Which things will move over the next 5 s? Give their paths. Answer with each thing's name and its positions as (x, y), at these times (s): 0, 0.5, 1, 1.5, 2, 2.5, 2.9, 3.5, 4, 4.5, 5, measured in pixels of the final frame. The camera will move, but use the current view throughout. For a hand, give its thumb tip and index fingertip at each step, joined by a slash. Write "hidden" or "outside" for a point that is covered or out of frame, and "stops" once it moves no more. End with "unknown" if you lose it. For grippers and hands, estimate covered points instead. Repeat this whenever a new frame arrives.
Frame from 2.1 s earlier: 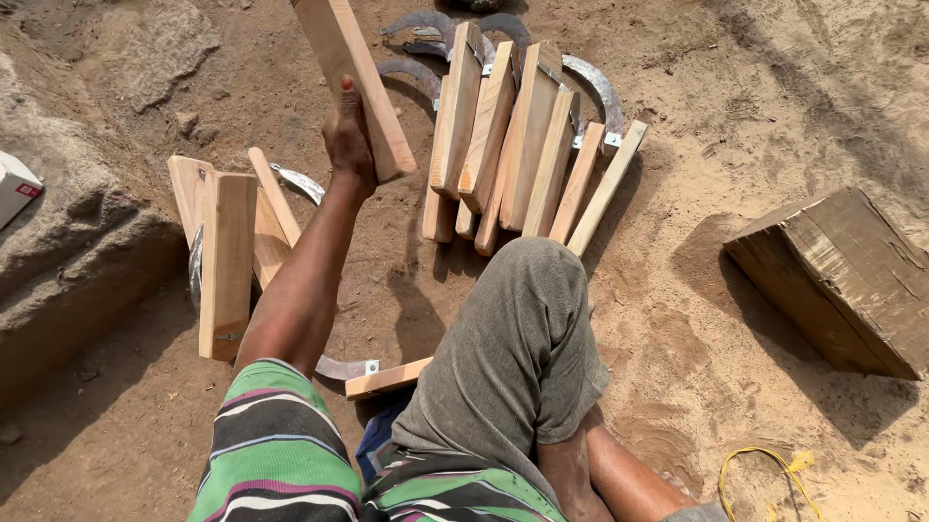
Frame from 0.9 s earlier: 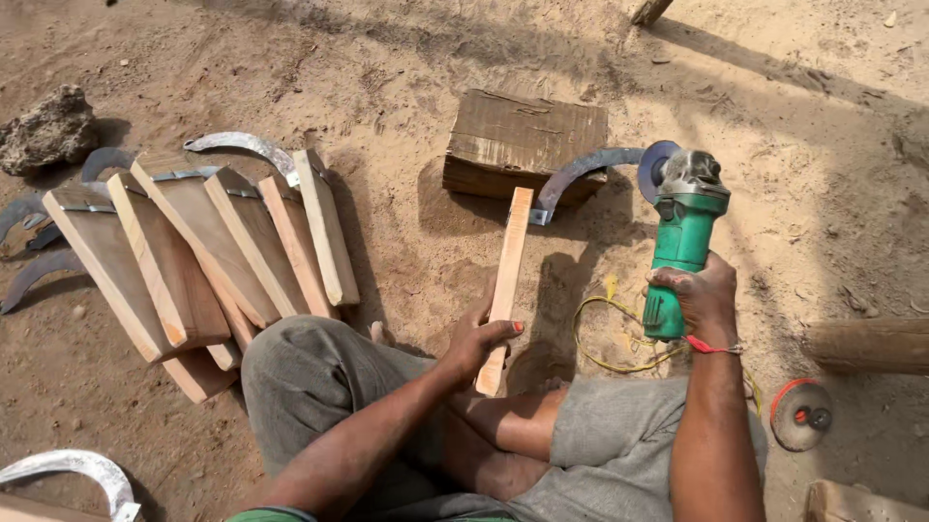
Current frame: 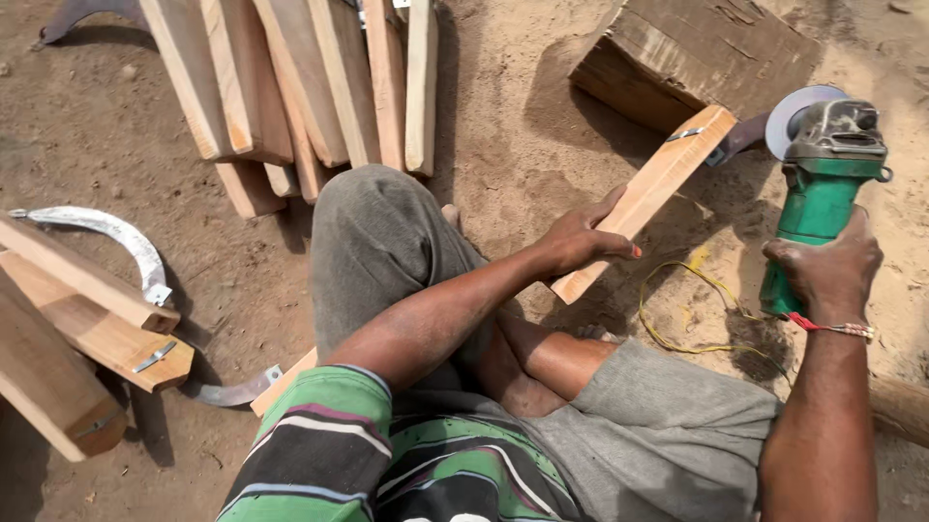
curved blade cutter with wooden base: (653, 188) (661, 180) (638, 192) (626, 190) (625, 189) (626, 195) (624, 202) (630, 226) (616, 254) (619, 266) (620, 274)
green angle grinder: (817, 200) (796, 185) (782, 199) (782, 202) (769, 206) (759, 205) (784, 198) (787, 208) (778, 204) (769, 213) (785, 211)
left hand: (632, 254)/(625, 185) (638, 245)/(626, 180) (614, 249)/(610, 187) (599, 244)/(597, 184) (598, 243)/(596, 183) (601, 250)/(604, 184) (602, 258)/(598, 194) (619, 291)/(599, 215) (619, 324)/(590, 245) (623, 339)/(590, 260) (630, 346)/(591, 266)
right hand: (768, 246)/(823, 224) (755, 234)/(803, 208) (742, 243)/(794, 218) (729, 250)/(781, 228) (722, 255)/(774, 230) (719, 251)/(774, 225) (731, 247)/(780, 229) (734, 248)/(787, 232) (729, 247)/(780, 230) (732, 248)/(787, 236) (730, 251)/(784, 241)

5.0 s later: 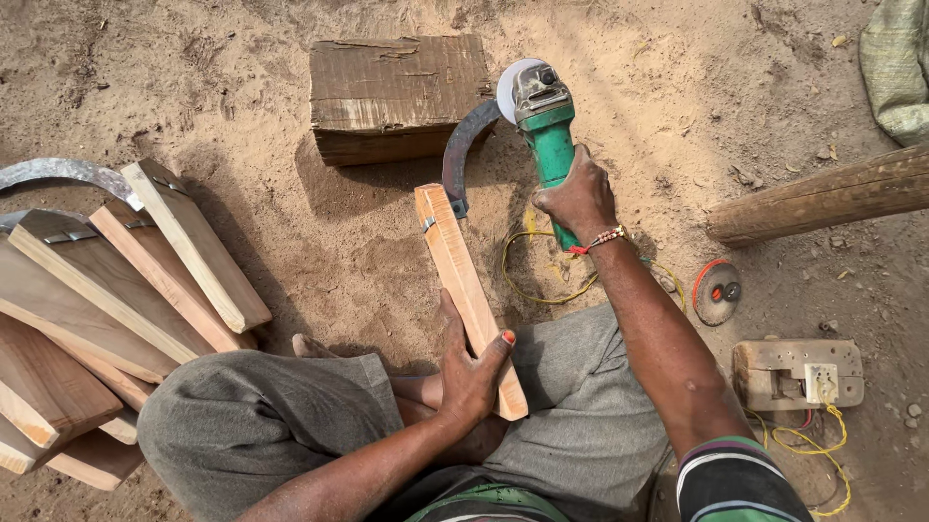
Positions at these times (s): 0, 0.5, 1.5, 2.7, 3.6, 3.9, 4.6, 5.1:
curved blade cutter with wooden base: (464, 283) (470, 290) (470, 290) (440, 250) (405, 230) (397, 213) (381, 210) (390, 227)
green angle grinder: (550, 146) (553, 152) (557, 142) (521, 149) (502, 142) (494, 123) (487, 112) (472, 164)
left hand: (510, 335)/(443, 291) (517, 345)/(447, 301) (518, 343)/(450, 300) (465, 304)/(430, 254) (429, 286)/(388, 232) (417, 277)/(390, 236) (382, 281)/(374, 274) (390, 299)/(382, 296)
right hand: (540, 200)/(568, 166) (546, 199)/(573, 165) (546, 195)/(574, 162) (520, 204)/(541, 164) (511, 196)/(526, 156) (501, 185)/(518, 142) (494, 176)/(516, 131) (502, 201)/(511, 161)

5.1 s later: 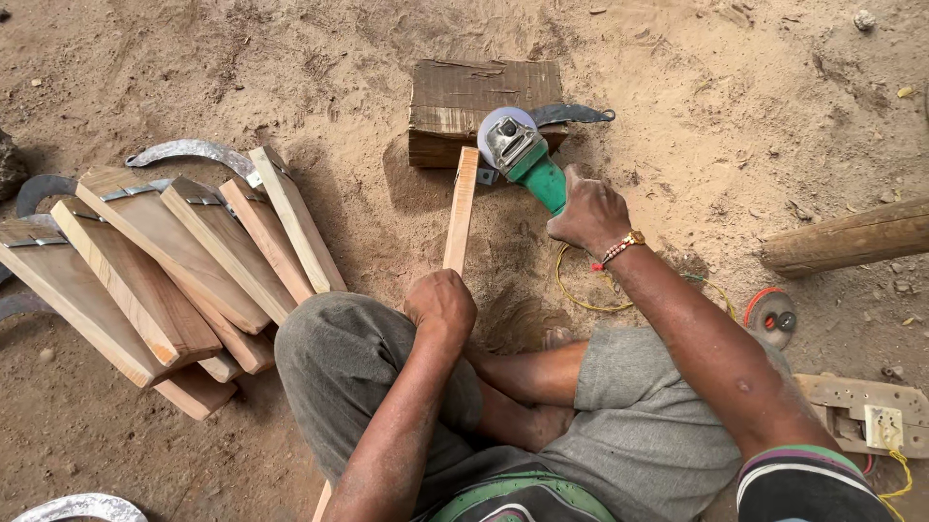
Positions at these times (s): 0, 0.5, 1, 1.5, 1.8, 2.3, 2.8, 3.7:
green angle grinder: (540, 177) (553, 157) (558, 160) (568, 170) (547, 172) (577, 158) stops
left hand: (450, 294)/(443, 291) (451, 298)/(437, 295) (574, 161)/(569, 187) (593, 149)/(587, 152) (579, 160)/(580, 167) (600, 157)/(596, 166) (593, 144)/(592, 157) (598, 146)/(595, 163)
right hand: (565, 212)/(576, 178) (567, 205)/(582, 170) (559, 208)/(580, 167) (583, 227)/(587, 154) (576, 224)/(578, 157) (569, 229)/(594, 163) (570, 219)/(589, 151) (569, 220)/(597, 159)

